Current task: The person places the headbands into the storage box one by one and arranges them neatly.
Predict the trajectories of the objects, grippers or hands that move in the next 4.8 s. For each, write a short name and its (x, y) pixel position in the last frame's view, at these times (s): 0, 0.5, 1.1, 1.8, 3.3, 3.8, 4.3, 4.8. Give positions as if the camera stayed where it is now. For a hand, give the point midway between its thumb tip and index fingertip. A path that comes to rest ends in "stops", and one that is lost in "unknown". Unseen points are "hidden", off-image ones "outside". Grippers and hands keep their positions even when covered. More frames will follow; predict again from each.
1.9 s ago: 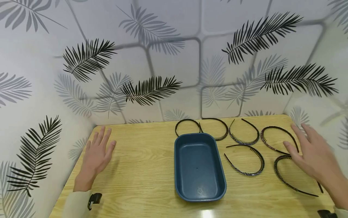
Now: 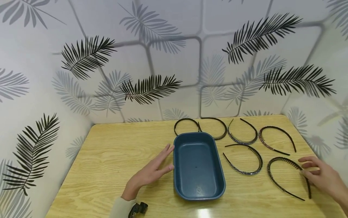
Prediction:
black toothed headband: (289, 177) (286, 174) (283, 173) (283, 168) (255, 153) (248, 149) (238, 146) (229, 145)
right hand: (291, 160) (292, 162) (285, 164) (288, 163) (262, 147) (257, 144) (248, 140) (238, 138)

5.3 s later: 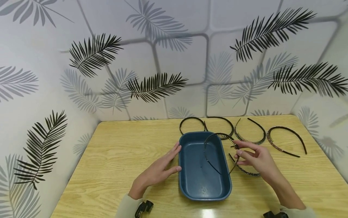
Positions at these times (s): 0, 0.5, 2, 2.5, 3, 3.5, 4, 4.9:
black toothed headband: (222, 152) (210, 154) (199, 158) (199, 159) (198, 159) (201, 163) stops
right hand: (232, 143) (223, 146) (205, 147) (205, 148) (208, 149) (212, 148) (222, 142) (233, 139)

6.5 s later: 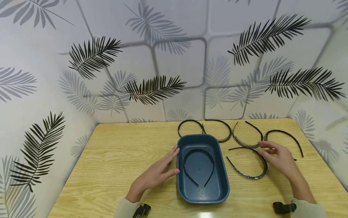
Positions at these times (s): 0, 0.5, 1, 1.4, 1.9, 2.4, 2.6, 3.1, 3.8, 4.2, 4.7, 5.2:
black toothed headband with blue-silver decoration: (249, 163) (249, 163) (248, 163) (248, 160) (248, 159) (246, 152) (246, 150) (248, 146) (248, 143) (245, 143) (242, 142) (238, 142)
right hand: (253, 143) (253, 148) (253, 151) (253, 150) (253, 149) (252, 146) (252, 145) (255, 142) (256, 140) (255, 139) (252, 138) (248, 138)

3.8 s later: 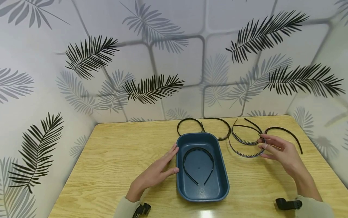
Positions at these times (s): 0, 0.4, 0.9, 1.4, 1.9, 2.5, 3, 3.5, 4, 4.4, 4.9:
black toothed headband with blue-silver decoration: (247, 141) (244, 141) (241, 140) (237, 140) (233, 142) (228, 144) (221, 146) (214, 150) (207, 153) (203, 155) (200, 157)
right hand: (255, 138) (254, 137) (251, 136) (247, 136) (243, 136) (239, 137) (233, 140) (225, 143) (218, 146) (215, 147) (209, 150)

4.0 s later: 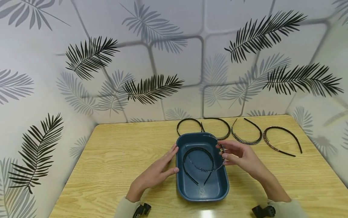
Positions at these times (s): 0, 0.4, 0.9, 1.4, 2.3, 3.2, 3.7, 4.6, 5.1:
black toothed headband with blue-silver decoration: (207, 153) (203, 155) (200, 157) (198, 161) (198, 162) (202, 163) stops
right hand: (218, 145) (214, 147) (209, 149) (207, 151) (208, 152) (215, 146) (223, 142) (238, 136) (243, 134)

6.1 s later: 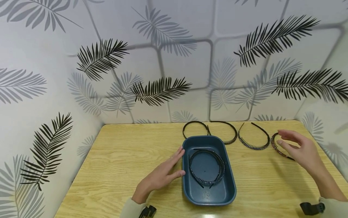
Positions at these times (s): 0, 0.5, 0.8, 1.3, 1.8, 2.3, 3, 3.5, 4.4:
right hand: (270, 134) (279, 130) (281, 128) (286, 129) (286, 133) (288, 136) (289, 138) stops

